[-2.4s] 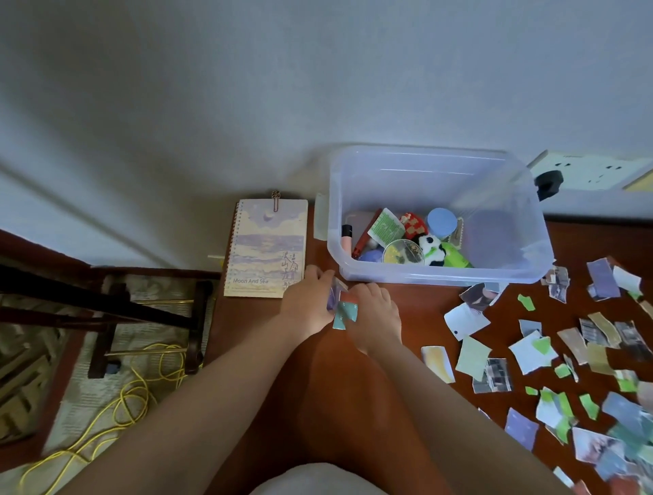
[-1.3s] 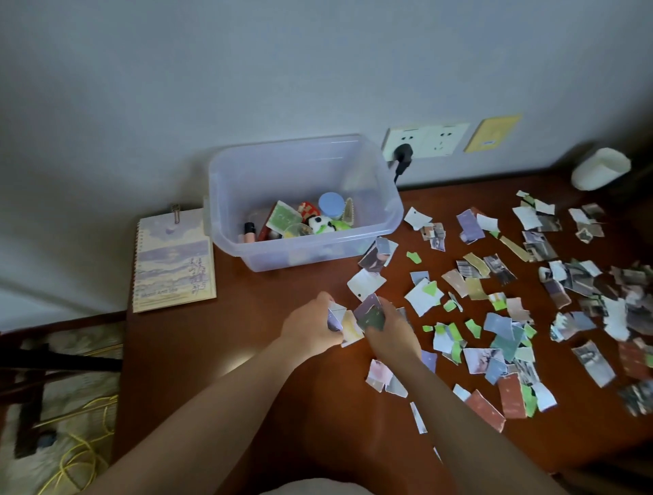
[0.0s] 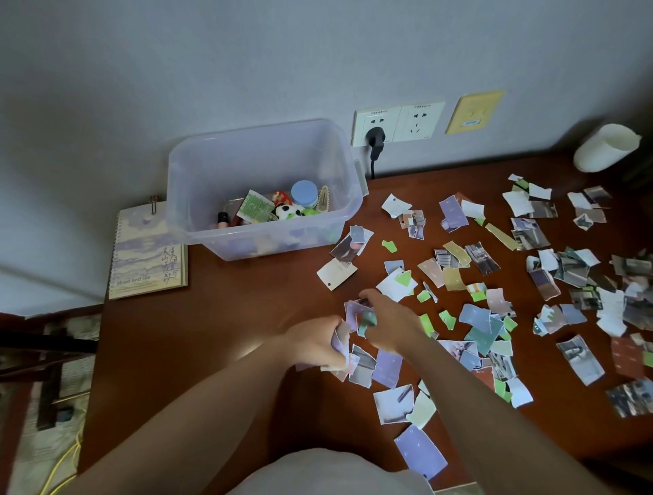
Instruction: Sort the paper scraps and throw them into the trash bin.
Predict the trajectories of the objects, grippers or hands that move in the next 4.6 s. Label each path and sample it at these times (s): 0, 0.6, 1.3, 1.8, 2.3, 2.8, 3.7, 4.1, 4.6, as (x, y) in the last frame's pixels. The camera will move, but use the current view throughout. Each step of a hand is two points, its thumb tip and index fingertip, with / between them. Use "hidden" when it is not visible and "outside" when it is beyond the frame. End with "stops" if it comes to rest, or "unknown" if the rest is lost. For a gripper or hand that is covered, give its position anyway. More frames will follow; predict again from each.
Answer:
bunch of pale purple and white paper scraps: (340, 345) (344, 359) (316, 346) (181, 399) outside outside outside hidden hidden
bunch of teal and purple paper scraps: (360, 316) (351, 323) (339, 314) (207, 372) outside outside outside hidden hidden
left hand: (345, 363)/(343, 348) (349, 367)/(342, 340) (320, 358)/(300, 349) (201, 408)/(181, 401) outside outside outside outside outside
right hand: (367, 330)/(361, 295) (360, 336)/(360, 300) (347, 320)/(346, 302) (216, 380)/(206, 365) outside outside outside/(133, 491) outside outside

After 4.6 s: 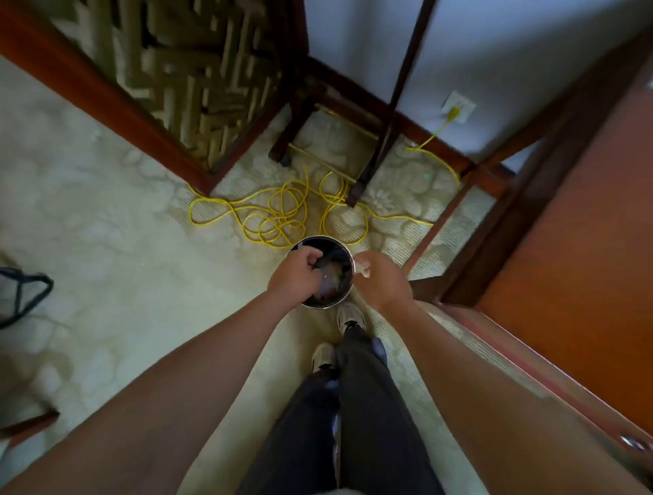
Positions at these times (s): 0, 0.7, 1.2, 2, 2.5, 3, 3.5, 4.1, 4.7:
left hand: (316, 272)/(319, 255) (598, 374)/(628, 365) outside outside outside outside outside outside outside
right hand: (358, 273)/(355, 258) outside outside outside outside outside outside outside outside

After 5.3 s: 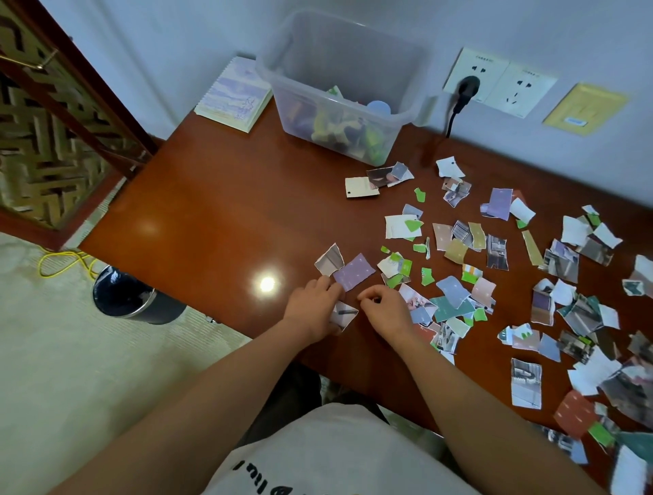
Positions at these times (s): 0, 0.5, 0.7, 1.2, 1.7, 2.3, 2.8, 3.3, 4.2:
bunch of white and grey photo scraps: (344, 314) (332, 279) (329, 259) (336, 258) (339, 251) (360, 192) (369, 183) (369, 187) (400, 187)
bunch of purple and dark photo scraps: (354, 272) (353, 274) (348, 278) (351, 283) (387, 266) (404, 218) (383, 183) (382, 193) (412, 198)
left hand: (339, 327)/(338, 296) (339, 283)/(328, 282) (324, 263)/(313, 266) (334, 268)/(326, 245) (344, 253)/(342, 246) (370, 189)/(362, 182) (369, 193)/(363, 174) (366, 199)/(362, 182) (395, 190)/(393, 174)
right hand: (365, 298)/(357, 296) (362, 279)/(358, 269) (360, 277)/(349, 252) (348, 275)/(359, 267) (383, 255)/(383, 259) (402, 198)/(391, 190) (398, 181)/(391, 156) (395, 188)/(396, 176) (414, 195)/(410, 183)

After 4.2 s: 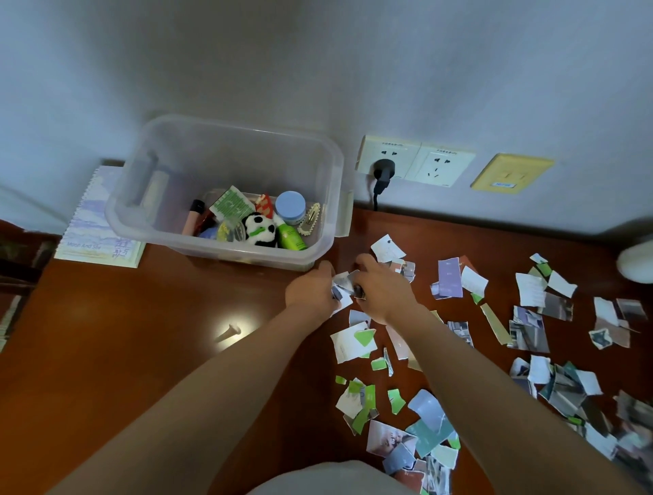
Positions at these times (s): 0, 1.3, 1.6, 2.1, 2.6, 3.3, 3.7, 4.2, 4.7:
bunch of white and grey photo scraps: (340, 293) (281, 349) (173, 443) outside outside (10, 475) (66, 441) (68, 449) (68, 449)
bunch of purple and dark photo scraps: (357, 290) (309, 322) (204, 394) outside outside (59, 435) (91, 427) (90, 435) (90, 435)
left hand: (335, 296)/(329, 274) (273, 399)/(261, 391) outside outside outside outside (25, 459)/(20, 457) outside outside
right hand: (358, 296)/(350, 281) (309, 381)/(309, 383) (192, 485)/(188, 490) outside outside outside (32, 455)/(43, 435) outside outside

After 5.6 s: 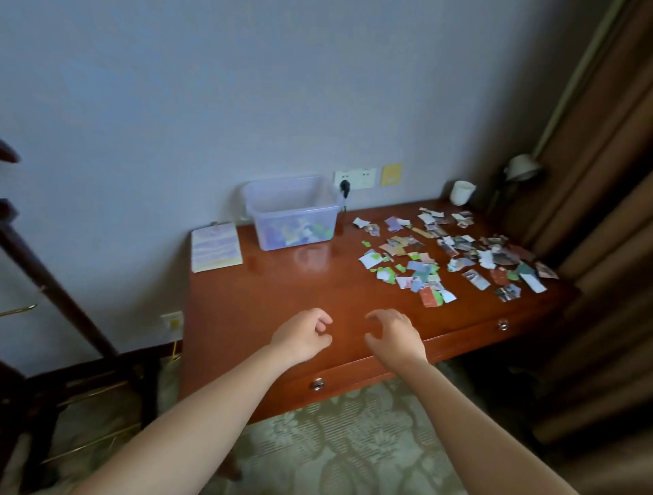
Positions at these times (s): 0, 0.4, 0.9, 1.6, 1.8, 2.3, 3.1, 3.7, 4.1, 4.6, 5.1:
bunch of blue and teal paper scraps: (418, 276) (418, 276) (418, 276) (417, 279) (418, 275) (422, 261) (424, 265) (427, 266) (430, 266) (430, 269) (418, 262)
bunch of red and white paper scraps: (428, 297) (428, 297) (428, 297) (427, 293) (428, 290) (443, 268) (428, 253) (440, 254) (432, 259) (431, 264) (430, 255)
left hand: (331, 333)/(332, 319) (412, 307)/(410, 296) (428, 281)/(423, 273) (419, 283)/(409, 270) (420, 279)/(412, 269) (416, 262)/(413, 259) (430, 272)/(413, 258) (421, 264)/(414, 261) (424, 264)/(416, 259) (427, 273)/(420, 263) (419, 263)/(410, 263)
right hand: (366, 332)/(366, 315) (442, 309)/(440, 293) (452, 295)/(457, 282) (422, 288)/(437, 287) (426, 284)/(432, 282) (439, 262)/(438, 259) (426, 255)/(422, 248) (435, 250)/(438, 246) (433, 267)/(429, 257) (433, 269)/(427, 263) (429, 259)/(427, 258)

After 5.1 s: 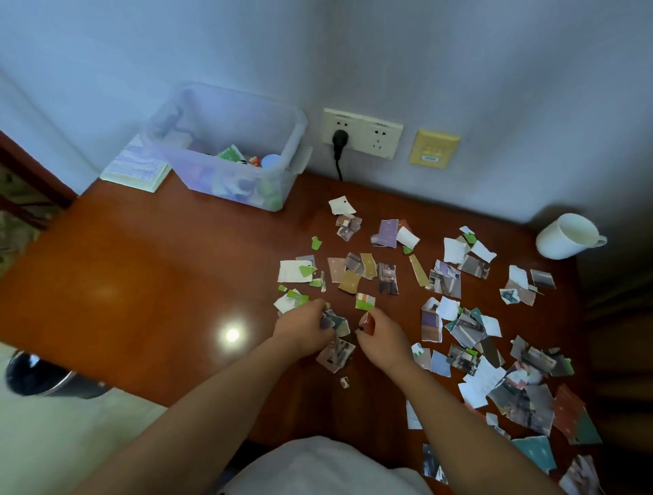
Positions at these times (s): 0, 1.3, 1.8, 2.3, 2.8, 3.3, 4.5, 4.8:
bunch of blue and teal paper scraps: (335, 324) outside outside outside (32, 356) (1, 352) hidden hidden
bunch of red and white paper scraps: (366, 324) outside outside outside (42, 350) hidden hidden hidden
left hand: (332, 326)/(324, 315) outside outside outside (37, 357)/(28, 362) outside outside outside
right hand: (357, 329)/(360, 325) outside outside outside (31, 362)/(45, 351) (9, 352)/(15, 347) outside outside

